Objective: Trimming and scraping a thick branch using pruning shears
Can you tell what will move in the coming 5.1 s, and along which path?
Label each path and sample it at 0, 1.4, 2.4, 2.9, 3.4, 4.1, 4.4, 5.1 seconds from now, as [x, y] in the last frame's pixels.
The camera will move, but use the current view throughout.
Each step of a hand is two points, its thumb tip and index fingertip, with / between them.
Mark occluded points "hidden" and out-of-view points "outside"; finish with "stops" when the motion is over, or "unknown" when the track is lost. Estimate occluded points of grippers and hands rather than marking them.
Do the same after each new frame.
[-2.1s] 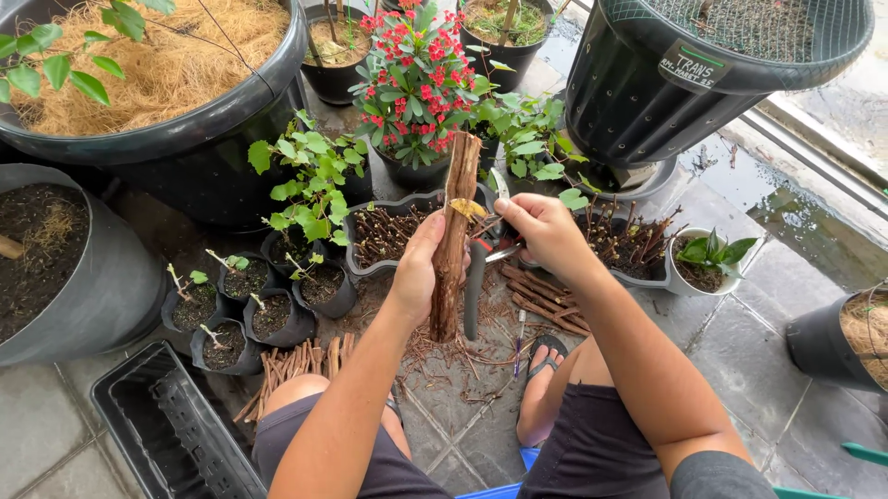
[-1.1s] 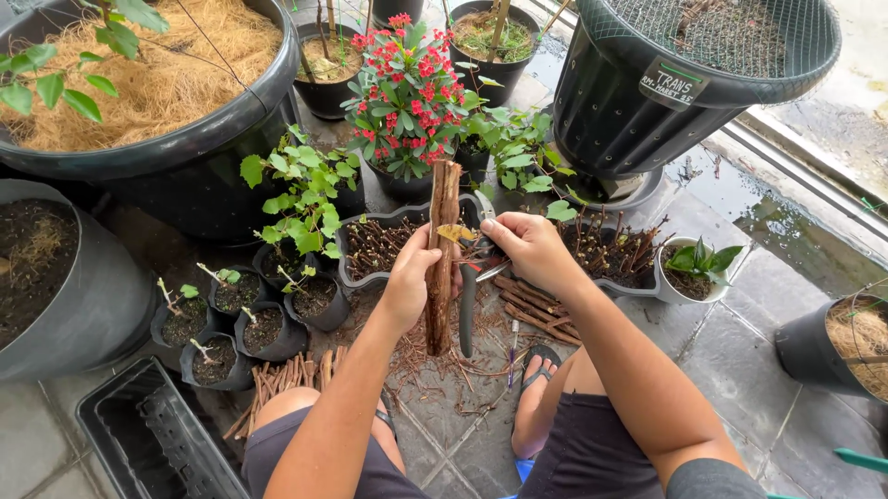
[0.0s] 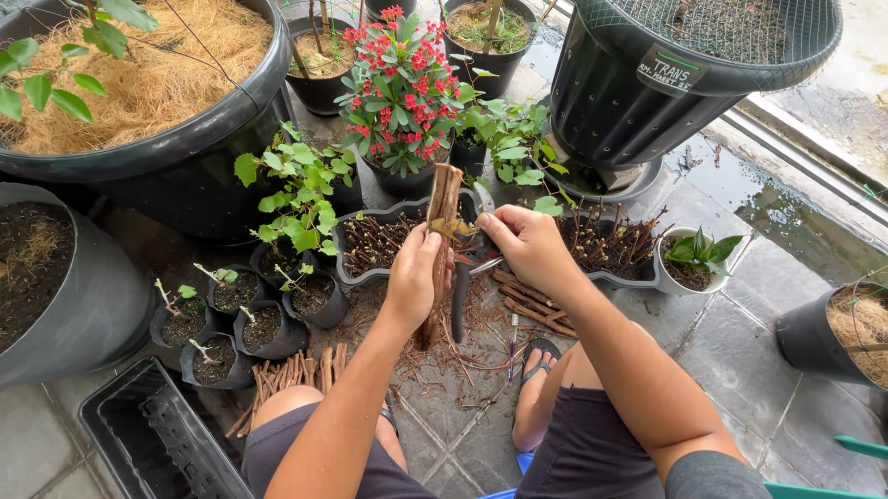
thick brown branch: [438, 255] [440, 252] [440, 245] [440, 252] [442, 258] [437, 257] [415, 249] [417, 253]
pruning shears with yellow blade: [469, 249] [467, 254] [469, 245] [481, 239] [479, 243] [472, 243] [455, 295] [454, 295]
left hand: [434, 231]/[450, 233] [431, 233]/[442, 229] [441, 230]/[451, 258] [434, 243]/[451, 233] [427, 235]/[453, 236] [425, 227]/[447, 238] [394, 215]/[411, 215] [403, 216]/[421, 228]
right hand: [485, 218]/[488, 237] [482, 222]/[484, 244] [487, 212]/[487, 230] [498, 204]/[494, 224] [487, 211]/[487, 236] [486, 213]/[484, 236] [458, 263]/[465, 282] [458, 262]/[464, 281]

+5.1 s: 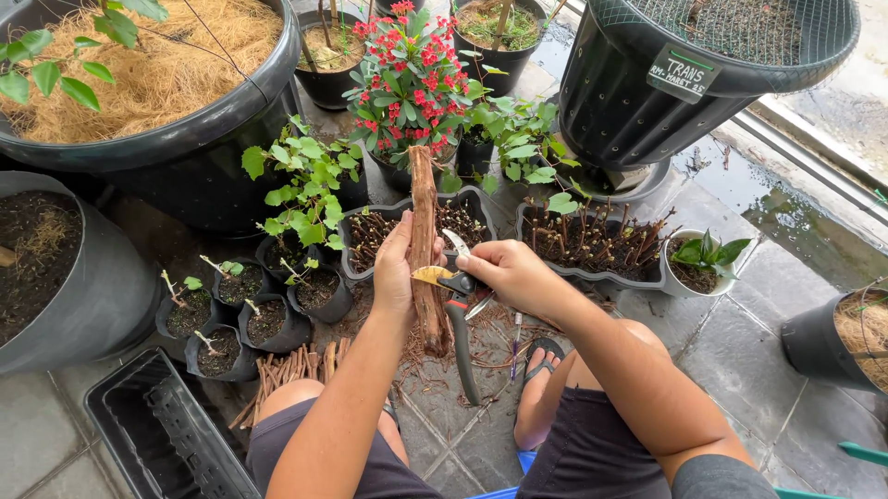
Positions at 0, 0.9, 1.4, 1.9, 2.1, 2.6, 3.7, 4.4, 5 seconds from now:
thick brown branch: [425, 249] [448, 255] [427, 239] [432, 243] [445, 251] [431, 244] [448, 261] [431, 252] [423, 248]
pruning shears with yellow blade: [461, 292] [486, 231] [468, 286] [469, 272] [477, 248] [466, 283] [478, 251] [502, 226] [485, 244]
left hand: [411, 212]/[428, 225] [440, 228]/[460, 233] [405, 214]/[439, 221] [437, 260]/[441, 212] [448, 253]/[445, 199] [417, 243]/[429, 203] [442, 232]/[455, 242] [418, 227]/[437, 219] [406, 216]/[434, 240]
right hand: [465, 259]/[470, 279] [502, 203]/[498, 223] [473, 254]/[477, 274] [477, 240]/[477, 257] [489, 216]/[490, 236] [472, 251]/[475, 270] [491, 218]/[491, 237] [489, 225]/[495, 215] [474, 240]/[480, 235]

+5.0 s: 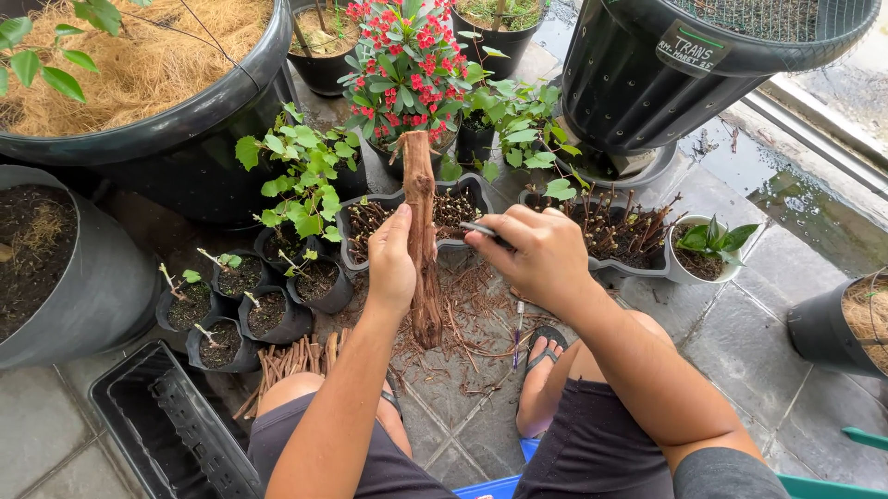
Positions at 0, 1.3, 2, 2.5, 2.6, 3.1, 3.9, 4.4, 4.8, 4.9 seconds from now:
thick brown branch: [422, 238] [411, 231] [419, 235] [427, 235] [427, 235] [427, 251] [437, 255] stops
pruning shears with yellow blade: [486, 234] [483, 233] [458, 258] [490, 222] [472, 235] [506, 211] [480, 255] stops
left hand: [404, 206]/[433, 230] [397, 206]/[420, 205] [402, 201]/[433, 226] [418, 203]/[431, 187] [419, 203]/[431, 185] [385, 202]/[425, 206] [412, 217]/[427, 191] [450, 235]/[430, 188] [452, 232]/[435, 195] [450, 232]/[432, 196]
right hand: [473, 231]/[480, 225] [473, 238]/[482, 227] [454, 263]/[461, 255] [482, 224]/[486, 211] [469, 238]/[472, 226] [495, 215]/[503, 208] [482, 221]/[491, 249] [487, 217]/[494, 245] [493, 210]/[499, 236] [493, 209]/[498, 235]

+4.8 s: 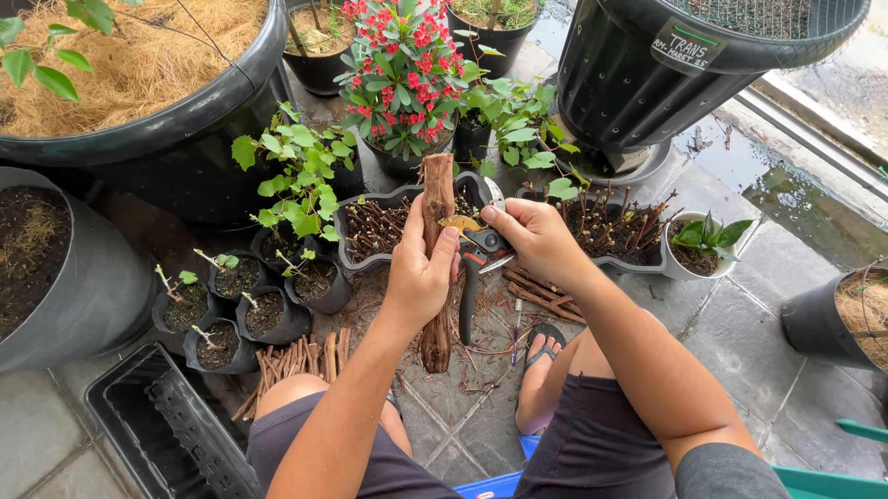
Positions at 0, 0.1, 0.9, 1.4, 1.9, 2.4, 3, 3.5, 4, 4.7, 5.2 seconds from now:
thick brown branch: [437, 258] [436, 258] [436, 263] [440, 265] [436, 266] [449, 269] [448, 270] [450, 276] [449, 272] [437, 265] [450, 276]
pruning shears with yellow blade: [480, 249] [479, 248] [481, 259] [481, 250] [507, 252] [484, 257] [491, 254] [531, 205] [489, 255] [499, 231] [478, 262]
left hand: [450, 230]/[433, 193] [448, 230]/[430, 195] [443, 249]/[431, 197] [451, 234]/[431, 191] [433, 224]/[435, 192] [462, 244]/[446, 194] [470, 240]/[462, 207] [454, 239]/[468, 219] [459, 233]/[475, 244] [429, 230]/[446, 215] [447, 238]/[438, 209]
right hand: [491, 208]/[497, 234] [491, 207]/[496, 233] [484, 220]/[492, 246] [490, 208]/[496, 235] [504, 208]/[509, 239] [488, 219]/[496, 248] [491, 211]/[498, 242] [546, 163]/[537, 199] [491, 220]/[501, 246] [513, 194]/[516, 228] [486, 222]/[495, 250]

